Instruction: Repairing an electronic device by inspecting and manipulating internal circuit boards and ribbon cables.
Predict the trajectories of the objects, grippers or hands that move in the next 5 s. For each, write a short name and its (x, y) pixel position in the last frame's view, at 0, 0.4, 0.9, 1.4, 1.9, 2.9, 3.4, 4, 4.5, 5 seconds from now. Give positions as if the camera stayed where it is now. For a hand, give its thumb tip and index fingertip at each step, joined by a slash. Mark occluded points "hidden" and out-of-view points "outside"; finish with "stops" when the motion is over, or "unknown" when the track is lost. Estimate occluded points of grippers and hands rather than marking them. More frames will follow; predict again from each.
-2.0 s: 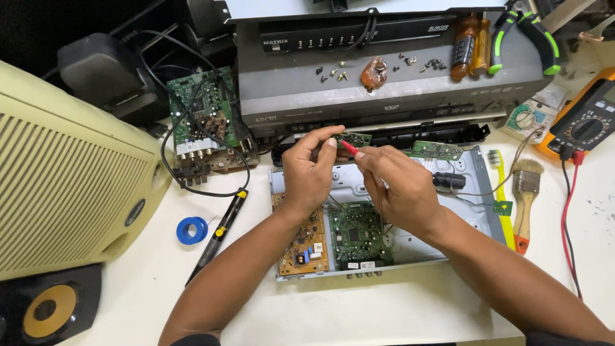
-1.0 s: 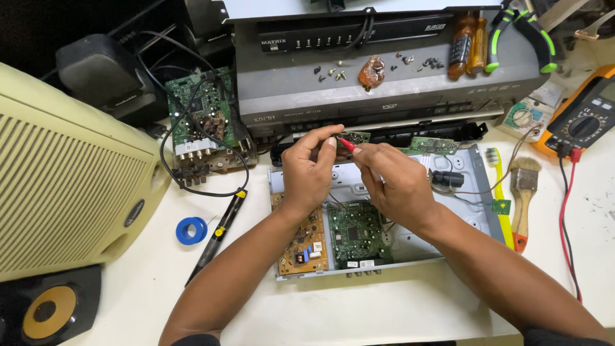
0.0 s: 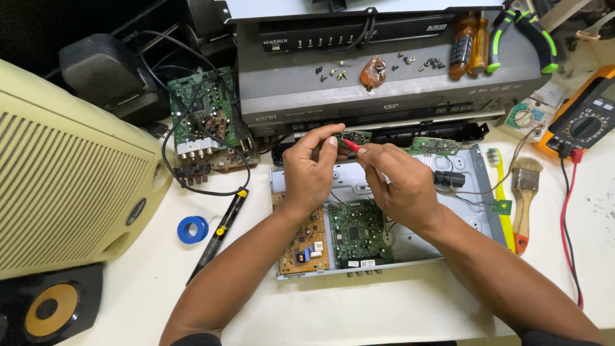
red test clip with brown lead: (352, 145) (353, 145) (353, 146) (355, 146) (357, 143) (364, 147) (364, 144) stops
right hand: (366, 158)/(359, 159) (366, 158)/(360, 158) (365, 160)/(359, 156) (364, 158)/(359, 156) (366, 157)/(359, 154) (366, 152)/(364, 148) (366, 149)/(366, 146) (366, 147)/(366, 144) (365, 150)/(364, 146) (369, 148)/(371, 143)

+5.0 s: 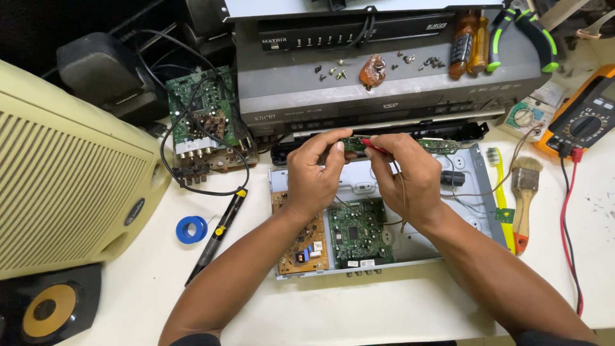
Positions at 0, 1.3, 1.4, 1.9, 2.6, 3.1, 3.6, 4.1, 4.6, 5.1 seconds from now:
long narrow green circuit board with ribbon cable: (357, 143) (362, 143) (361, 143) (362, 143) (361, 144) (359, 144) (360, 145) (385, 150) stops
red test clip with brown lead: (367, 142) (380, 141) (379, 142) (376, 144) (374, 148) (370, 144) (370, 147) (454, 178) (487, 200) (471, 191)
right hand: (368, 147)/(370, 142) (381, 144)/(383, 141) (381, 146)/(383, 142) (378, 147)/(377, 142) (375, 149)/(373, 148) (373, 148)/(372, 144) (371, 150)/(370, 147) (466, 163)/(457, 159) (491, 189)/(484, 186) (471, 190)/(469, 181)

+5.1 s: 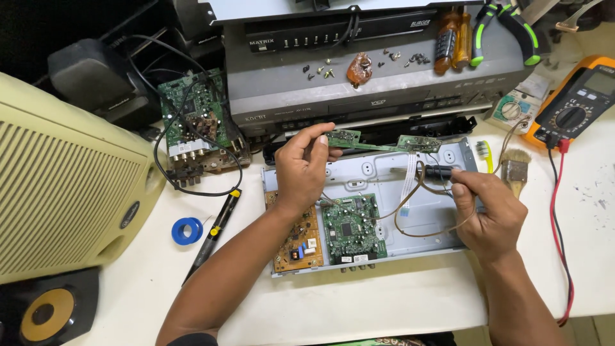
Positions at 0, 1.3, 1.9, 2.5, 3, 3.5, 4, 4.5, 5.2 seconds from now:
long narrow green circuit board with ribbon cable: (377, 147) (374, 144) (374, 144) (375, 145) (375, 144) (375, 145) (375, 146) (375, 151) (377, 161)
red test clip with brown lead: (458, 185) (452, 181) (450, 182) (450, 183) (449, 183) (450, 183) (461, 183) (448, 161) (462, 170)
left hand: (324, 137)/(334, 128) (323, 135)/(332, 127) (323, 134)/(331, 126) (324, 134)/(331, 126) (324, 134)/(331, 127) (324, 134)/(331, 126) (323, 134)/(331, 127) (316, 132)/(327, 127) (364, 170)/(367, 157)
right hand: (459, 183)/(456, 175) (450, 183)/(453, 172) (448, 185)/(451, 174) (449, 187)/(451, 176) (447, 188)/(451, 176) (447, 188)/(451, 177) (460, 185)/(465, 173) (434, 158)/(444, 139) (442, 182)/(459, 181)

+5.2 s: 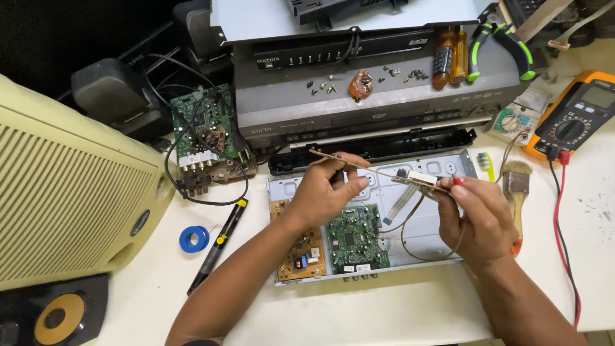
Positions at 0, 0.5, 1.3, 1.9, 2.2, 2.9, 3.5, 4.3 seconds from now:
long narrow green circuit board with ribbon cable: (377, 172) (359, 174) (342, 163) (344, 163) (346, 163) (351, 170) (358, 181) (357, 180)
red test clip with brown lead: (458, 181) (421, 205) (429, 210) (418, 207) (413, 207) (416, 206) hidden hidden
left hand: (364, 181)/(368, 168) (378, 185)/(388, 181) (353, 164)/(363, 168) (353, 163)/(362, 165) (355, 164)/(362, 169) (362, 170)/(369, 174) (374, 181)/(386, 185) (371, 179)/(383, 184)
right hand: (440, 192)/(456, 191) (413, 206)/(408, 213) (422, 212)/(431, 205) (406, 231)/(404, 211) (413, 226)/(407, 202) (406, 200)/(421, 174) (382, 194)/(385, 180) (382, 195)/(383, 183)

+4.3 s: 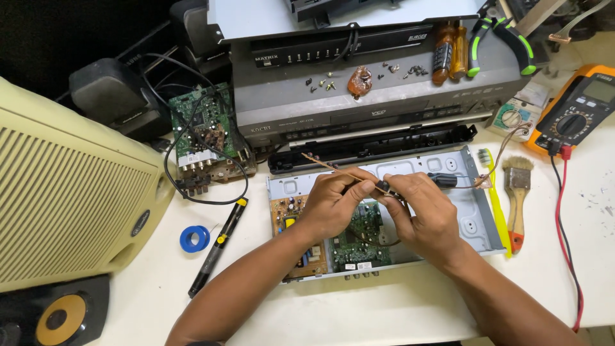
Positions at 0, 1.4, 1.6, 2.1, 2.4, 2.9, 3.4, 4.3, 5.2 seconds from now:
long narrow green circuit board with ribbon cable: (357, 178) (335, 159) (329, 157) (314, 153) stops
red test clip with brown lead: hidden (387, 237) (377, 236) (427, 286) (467, 310) (510, 336) (529, 342) (510, 339) (506, 338)
left hand: (372, 176)/(384, 181) (339, 159)/(350, 165) (334, 156)/(345, 161) (324, 154)/(334, 154) (324, 155)/(334, 154) (326, 156)/(335, 156) (327, 155)/(336, 156) (329, 156)/(337, 162) (326, 153)/(329, 173)
right hand: (383, 193)/(384, 180) (391, 236)/(389, 231) (409, 232)/(407, 238) (546, 327)/(541, 302) unknown

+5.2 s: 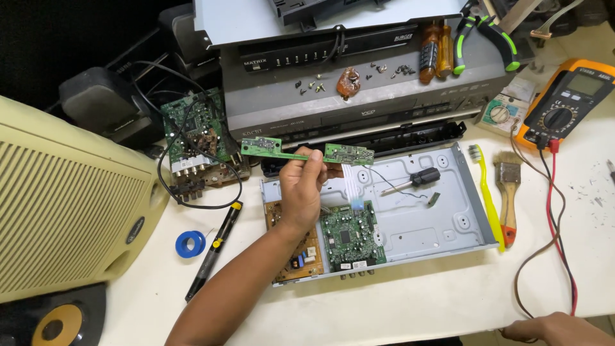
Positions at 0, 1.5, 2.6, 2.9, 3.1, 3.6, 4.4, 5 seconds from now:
long narrow green circuit board with ribbon cable: (307, 156) (314, 159) (312, 169) (312, 170) (311, 169) stops
black-handled screwdriver: (418, 179) hidden (421, 173) (430, 171) (433, 173) (423, 176) (423, 178) hidden
left hand: (318, 154)/(321, 173) (327, 158)/(332, 143) (349, 171)/(349, 154) (349, 171)/(349, 154) (348, 170)/(346, 154) (347, 169)/(347, 153) (343, 169)/(343, 151) (346, 172)/(343, 146)
right hand: outside/(500, 334) (368, 173)/(363, 151) (430, 183)/(421, 165) (436, 182)/(435, 163) (439, 183)/(438, 165) (434, 183)/(431, 160) (441, 216)/(438, 210) (373, 133)/(369, 120)

